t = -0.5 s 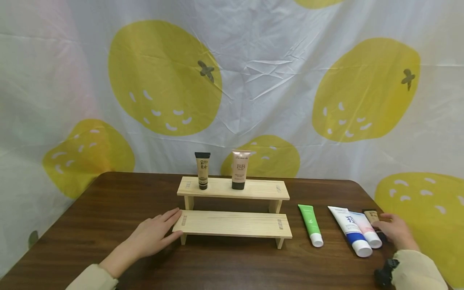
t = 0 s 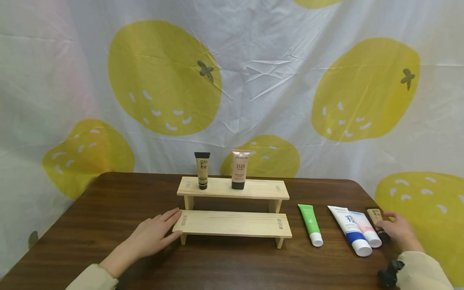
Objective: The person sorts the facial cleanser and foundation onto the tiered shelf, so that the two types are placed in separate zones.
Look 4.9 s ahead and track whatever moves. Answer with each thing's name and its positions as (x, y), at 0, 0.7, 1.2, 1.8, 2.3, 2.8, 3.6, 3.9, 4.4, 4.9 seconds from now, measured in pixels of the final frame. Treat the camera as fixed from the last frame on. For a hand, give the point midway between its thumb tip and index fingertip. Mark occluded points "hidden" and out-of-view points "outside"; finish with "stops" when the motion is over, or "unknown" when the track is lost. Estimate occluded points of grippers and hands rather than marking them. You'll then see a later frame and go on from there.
beige foundation tube with black cap: (378, 223) (373, 209) (365, 204) (351, 200) (341, 197) (332, 196) (322, 199) (319, 199) (316, 201) (312, 195)
right hand: (375, 214) (370, 202) (362, 194) (349, 186) (340, 183) (333, 183) (325, 184) (321, 184) (316, 184) (314, 178)

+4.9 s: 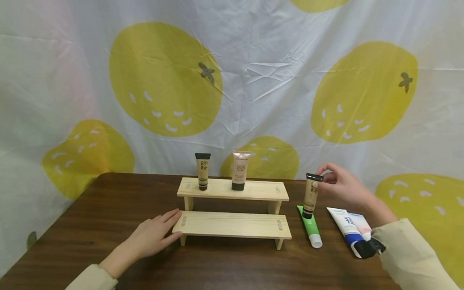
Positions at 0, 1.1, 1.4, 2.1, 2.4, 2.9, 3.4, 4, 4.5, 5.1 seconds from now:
beige foundation tube with black cap: (311, 196) (296, 173) (290, 171) (280, 169) (275, 169) (271, 170) (268, 171) stops
right hand: (313, 179) (298, 158) (292, 156) (282, 154) (278, 153) (274, 155) (271, 156) stops

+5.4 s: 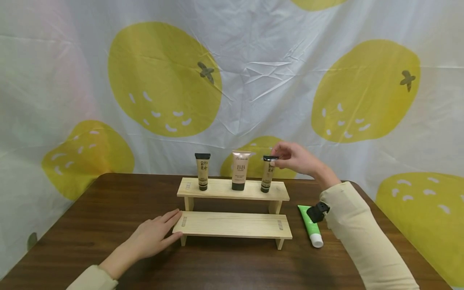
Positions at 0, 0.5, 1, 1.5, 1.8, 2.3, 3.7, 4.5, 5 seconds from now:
right hand: (272, 159) (275, 157) (290, 160) (302, 169) (305, 176) (307, 189) (311, 208) (306, 212) (307, 214)

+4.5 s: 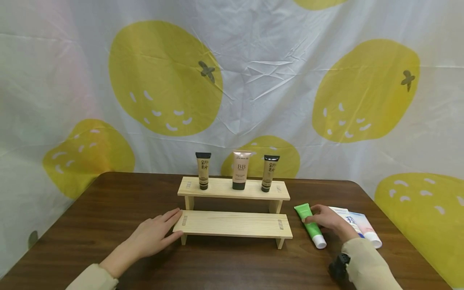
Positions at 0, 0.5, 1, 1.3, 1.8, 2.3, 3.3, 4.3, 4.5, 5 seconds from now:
green cleanser tube with white cap: (310, 225) (313, 226) (313, 222) (314, 221) (314, 222) (313, 223) (309, 211) (296, 206) (287, 205) (268, 200)
right hand: (306, 212) (307, 214) (308, 210) (309, 205) (311, 202) (309, 199) (310, 190) (297, 184) (289, 183) (271, 180)

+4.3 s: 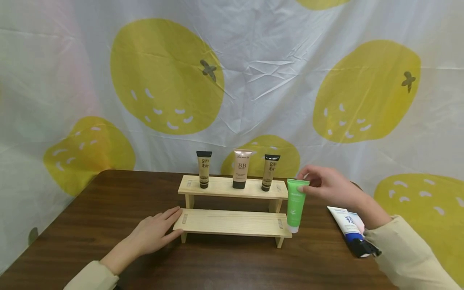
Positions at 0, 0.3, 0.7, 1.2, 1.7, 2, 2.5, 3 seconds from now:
green cleanser tube with white cap: (296, 205) (287, 204) (268, 199) (249, 199) (235, 199) (228, 199) (218, 199) hidden
right hand: (297, 184) (289, 183) (271, 179) (253, 179) (240, 179) (233, 179) (224, 179) unknown

